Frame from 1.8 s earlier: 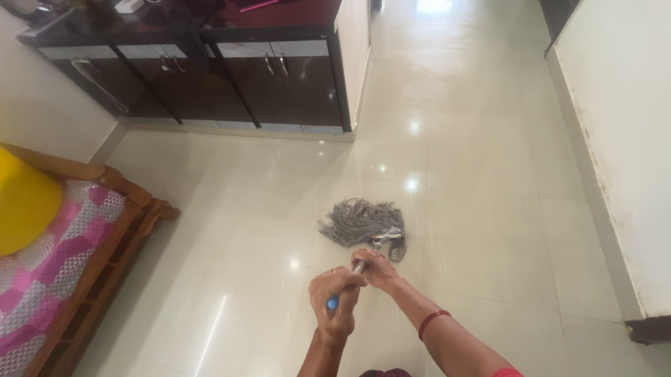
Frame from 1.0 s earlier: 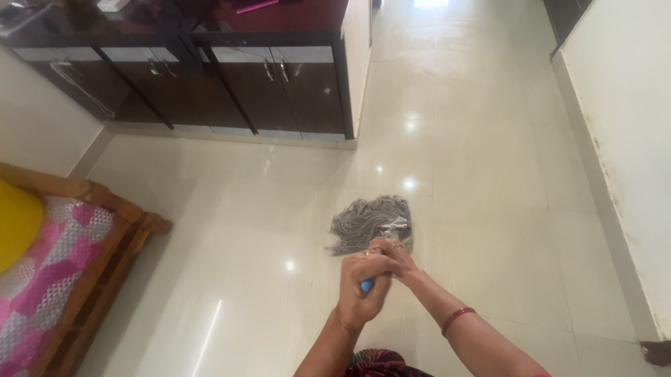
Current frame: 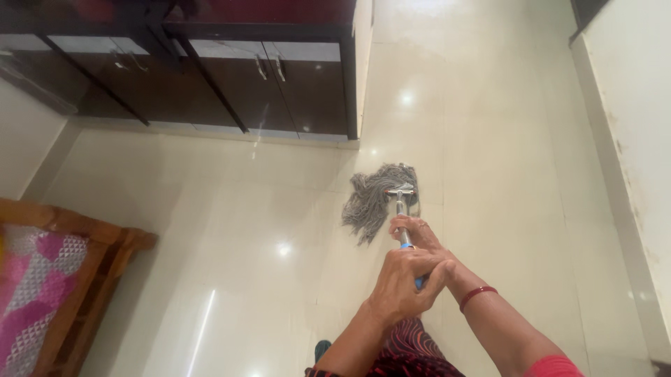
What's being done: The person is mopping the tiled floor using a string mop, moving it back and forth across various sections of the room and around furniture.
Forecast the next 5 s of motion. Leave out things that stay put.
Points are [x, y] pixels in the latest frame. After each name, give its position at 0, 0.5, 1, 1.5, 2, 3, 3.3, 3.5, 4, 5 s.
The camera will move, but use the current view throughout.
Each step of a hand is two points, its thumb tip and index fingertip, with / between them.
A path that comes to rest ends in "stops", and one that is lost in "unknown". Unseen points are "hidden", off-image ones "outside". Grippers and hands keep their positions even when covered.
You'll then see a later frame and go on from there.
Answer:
grey string mop with blue and steel handle: [388, 196] [396, 147] [394, 124] [489, 144] [540, 197] [309, 242] [369, 236] [444, 241] [648, 308] [316, 324]
left hand: [447, 264]/[446, 268] [443, 211]/[440, 222] [384, 188]/[396, 176] [429, 192]/[435, 181] [430, 217]/[451, 212] outside/[215, 361] [287, 363]/[299, 337] [366, 333]/[378, 320] [554, 351]/[574, 346] outside
right hand: [400, 249]/[396, 231] [393, 202]/[391, 200] [364, 187]/[379, 188] [433, 203]/[446, 206] [457, 231]/[454, 232] [272, 313]/[279, 310] [330, 291]/[334, 288] [390, 285]/[391, 277] [524, 316]/[533, 311] outside

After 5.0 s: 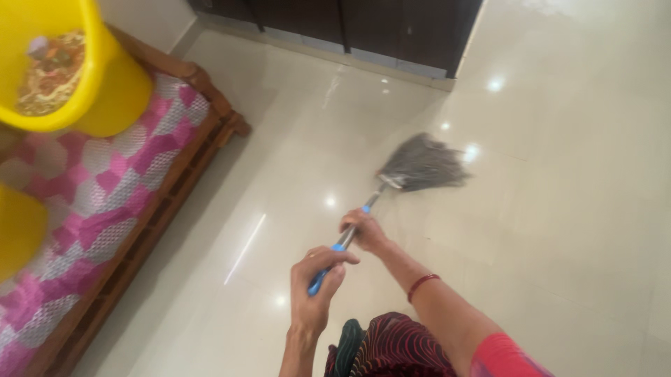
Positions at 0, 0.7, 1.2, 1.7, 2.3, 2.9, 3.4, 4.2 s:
grey string mop with blue and steel handle: [413, 170] [420, 213] outside outside [492, 284] [357, 259] [379, 261] [366, 249]
left hand: [340, 272]/[353, 261] [347, 315]/[358, 298] [586, 350]/[583, 337] [610, 353]/[638, 359] outside/[435, 369] [326, 360]/[352, 329] [355, 316]/[375, 305] [370, 307]/[390, 299]
right hand: [350, 233]/[345, 231] [374, 267]/[380, 263] [552, 322]/[561, 316] [561, 319]/[576, 318] [405, 270]/[407, 265] [333, 277]/[333, 269] [342, 264]/[338, 250] [331, 259]/[323, 237]

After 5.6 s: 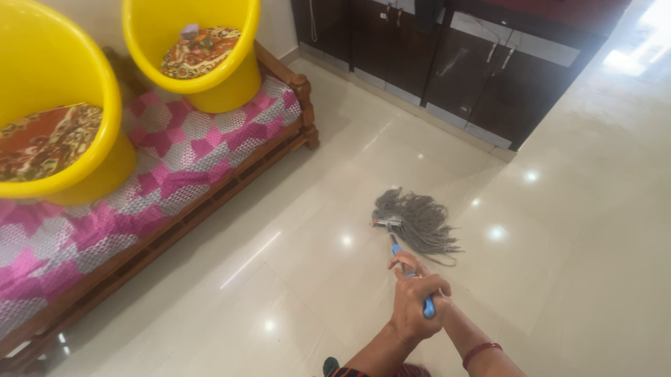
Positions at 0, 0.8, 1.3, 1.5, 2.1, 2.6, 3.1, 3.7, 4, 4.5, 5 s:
grey string mop with blue and steel handle: [407, 221] [418, 154] [408, 127] [399, 115] [371, 73] [353, 62] [338, 41] [307, 13] [314, 19] [298, 29] [317, 24]
left hand: [440, 296]/[443, 295] [456, 189]/[460, 187] [439, 166]/[444, 163] [431, 146]/[435, 144] [392, 90]/[395, 88] [367, 84]/[370, 80] [352, 57]/[355, 53] [356, 13]/[358, 11] outside [345, 45]/[345, 41] [335, 45]/[335, 43]
right hand: [397, 275]/[395, 262] [414, 199]/[410, 182] [403, 182]/[399, 164] [394, 167]/[393, 151] [374, 119]/[368, 105] [357, 114]/[354, 111] [343, 93]/[340, 92] [332, 60]/[331, 57] [347, 58]/[347, 55] [323, 75]/[320, 80] [327, 80]/[331, 76]

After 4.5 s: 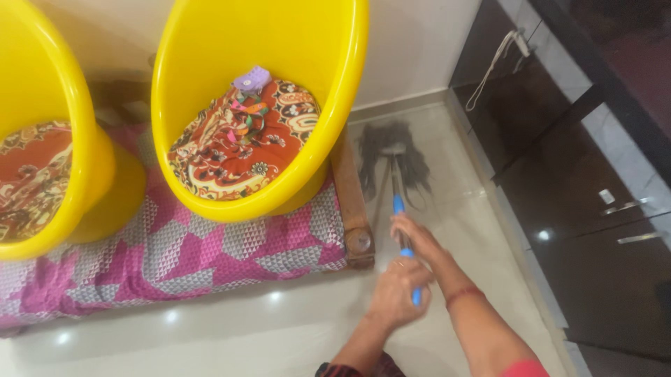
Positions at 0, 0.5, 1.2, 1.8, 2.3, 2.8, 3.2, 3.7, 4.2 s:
grey string mop with blue and steel handle: [392, 154] [423, 176] outside outside outside outside outside outside outside
left hand: [423, 287]/[429, 281] [397, 293]/[402, 285] outside outside outside outside outside outside outside
right hand: [398, 223]/[392, 223] [390, 249]/[400, 249] outside [402, 368]/[402, 370] outside outside outside outside outside

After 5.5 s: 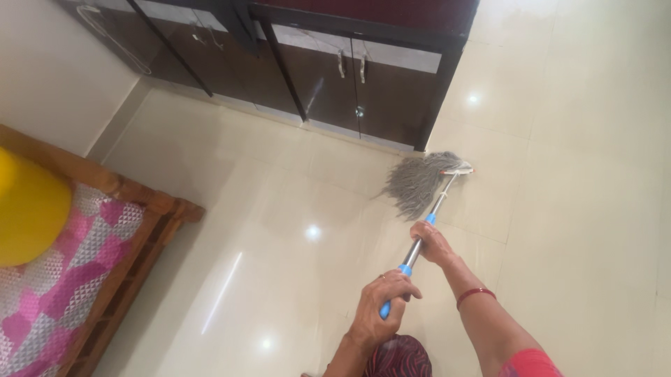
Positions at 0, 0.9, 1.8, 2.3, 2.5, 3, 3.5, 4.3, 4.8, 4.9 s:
grey string mop with blue and steel handle: [432, 178] [444, 174] [469, 168] [479, 119] [481, 99] [500, 84] [563, 101] outside [585, 177] [548, 168]
left hand: [397, 299]/[413, 294] [401, 274]/[422, 268] [458, 240]/[483, 240] [477, 173]/[497, 173] [475, 151]/[493, 151] [488, 115]/[512, 109] [572, 184]/[602, 179] outside [523, 257]/[542, 256] [495, 249]/[516, 249]
right hand: [417, 244]/[416, 238] [420, 232]/[420, 228] [434, 222]/[439, 217] [453, 180]/[451, 178] [456, 166]/[454, 162] [450, 152]/[455, 149] [509, 178]/[509, 177] [612, 255]/[616, 255] [476, 209]/[473, 214] [456, 203]/[452, 207]

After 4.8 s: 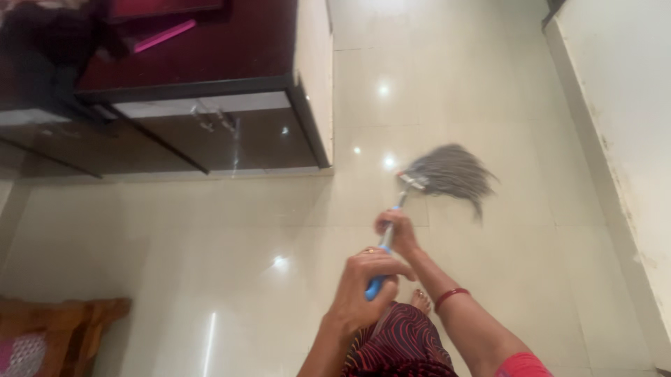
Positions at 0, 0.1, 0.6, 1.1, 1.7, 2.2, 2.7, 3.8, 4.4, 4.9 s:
grey string mop with blue and steel handle: [438, 175] [404, 178] [402, 229] [600, 267] outside [475, 297] [346, 328] outside outside outside
left hand: [388, 286]/[405, 277] [358, 289]/[378, 280] [366, 366]/[387, 346] outside/[567, 367] [565, 353]/[585, 350] outside outside outside outside outside
right hand: [377, 223]/[377, 229] [355, 225]/[353, 230] [365, 280]/[372, 275] [521, 295]/[522, 294] [548, 327]/[538, 325] [371, 312]/[369, 300] [312, 362]/[319, 362] [565, 315]/[586, 317] outside [458, 357]/[458, 353]

